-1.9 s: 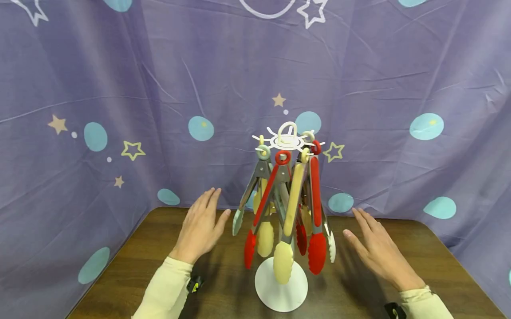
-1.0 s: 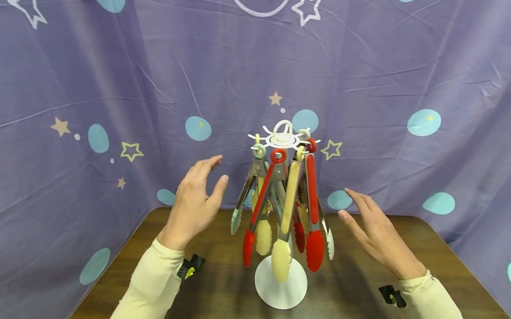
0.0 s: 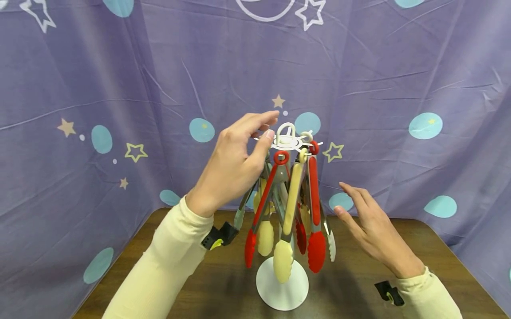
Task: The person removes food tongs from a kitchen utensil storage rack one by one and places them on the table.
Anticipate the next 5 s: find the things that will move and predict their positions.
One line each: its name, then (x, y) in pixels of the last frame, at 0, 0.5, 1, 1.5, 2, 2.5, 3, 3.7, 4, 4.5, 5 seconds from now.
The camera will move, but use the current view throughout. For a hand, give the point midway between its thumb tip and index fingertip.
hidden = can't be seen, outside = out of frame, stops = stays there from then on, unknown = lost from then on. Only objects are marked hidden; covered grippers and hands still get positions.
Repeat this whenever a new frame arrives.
steel tongs with white tips: (323, 213) (323, 213) (323, 213) (323, 213) (323, 213) (323, 213) (323, 213) (323, 213) (323, 213) (323, 213) (287, 221)
left hand: (270, 124) (286, 124) (282, 124) (279, 126) (277, 126) (285, 128) (293, 126) stops
right hand: (332, 196) (331, 195) (329, 196) (329, 195) (330, 194) (331, 195) (330, 195) (325, 196) (316, 196) (303, 198) (290, 202)

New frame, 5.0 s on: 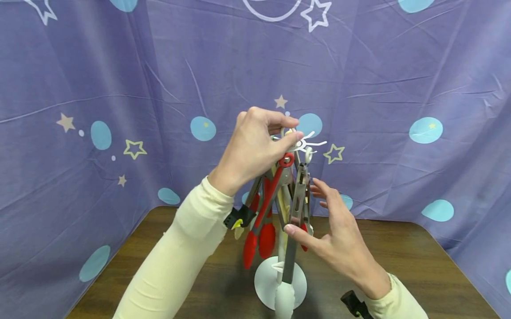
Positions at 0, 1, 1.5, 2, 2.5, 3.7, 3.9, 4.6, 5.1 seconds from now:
steel tongs with white tips: (298, 223) (304, 221) (319, 220) (335, 220) (348, 225) (371, 239) (375, 242) (382, 245) (389, 247)
right hand: (294, 204) (296, 200) (312, 198) (330, 195) (341, 197) (358, 211) (362, 213) (371, 217) (379, 218)

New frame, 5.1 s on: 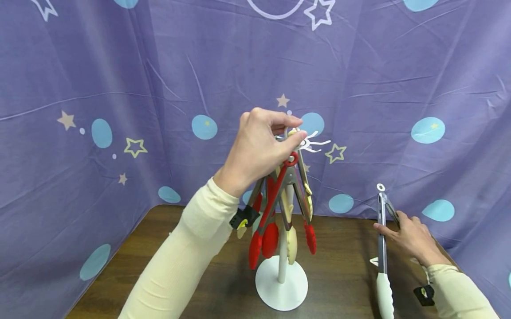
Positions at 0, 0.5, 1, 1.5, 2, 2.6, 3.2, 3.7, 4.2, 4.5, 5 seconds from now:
steel tongs with white tips: (390, 247) (396, 251) (402, 257) (404, 261) (406, 266) (408, 269) (408, 270) stops
right hand: (380, 218) (388, 224) (395, 230) (395, 237) (395, 242) (395, 247) (395, 249) (395, 253) stops

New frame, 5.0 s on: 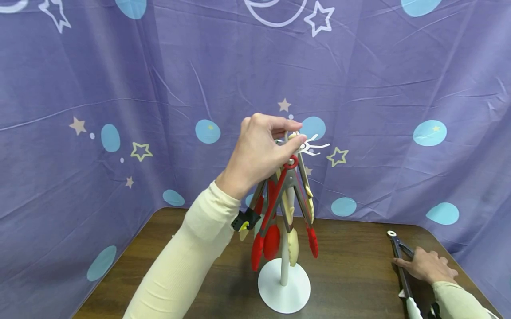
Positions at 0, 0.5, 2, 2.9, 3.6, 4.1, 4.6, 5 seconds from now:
right hand: (398, 260) (398, 259) (392, 227) (367, 211) (349, 206) (337, 207) (327, 205) (317, 203)

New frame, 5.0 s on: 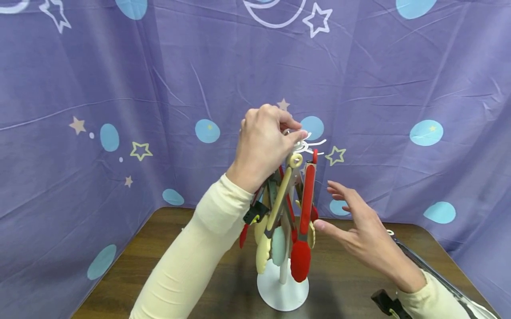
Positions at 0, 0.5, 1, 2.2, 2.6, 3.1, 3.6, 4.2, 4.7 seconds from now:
red silicone tongs: (305, 214) (305, 213) (305, 211) (308, 208) (313, 206) (319, 205) (329, 204) (340, 208) (348, 211)
right hand: (315, 202) (301, 197) (295, 200) (300, 193) (306, 192) (313, 189) (323, 189) (333, 193) (341, 198)

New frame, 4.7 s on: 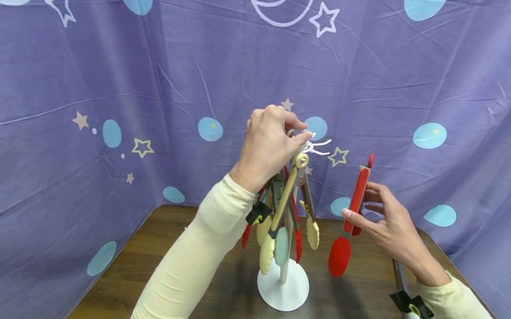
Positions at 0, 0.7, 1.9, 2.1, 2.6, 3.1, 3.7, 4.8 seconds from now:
red silicone tongs: (355, 213) (361, 219) (362, 234) (362, 236) (362, 242) stops
right hand: (345, 198) (353, 204) (352, 216) (352, 219) (353, 223) (355, 225) stops

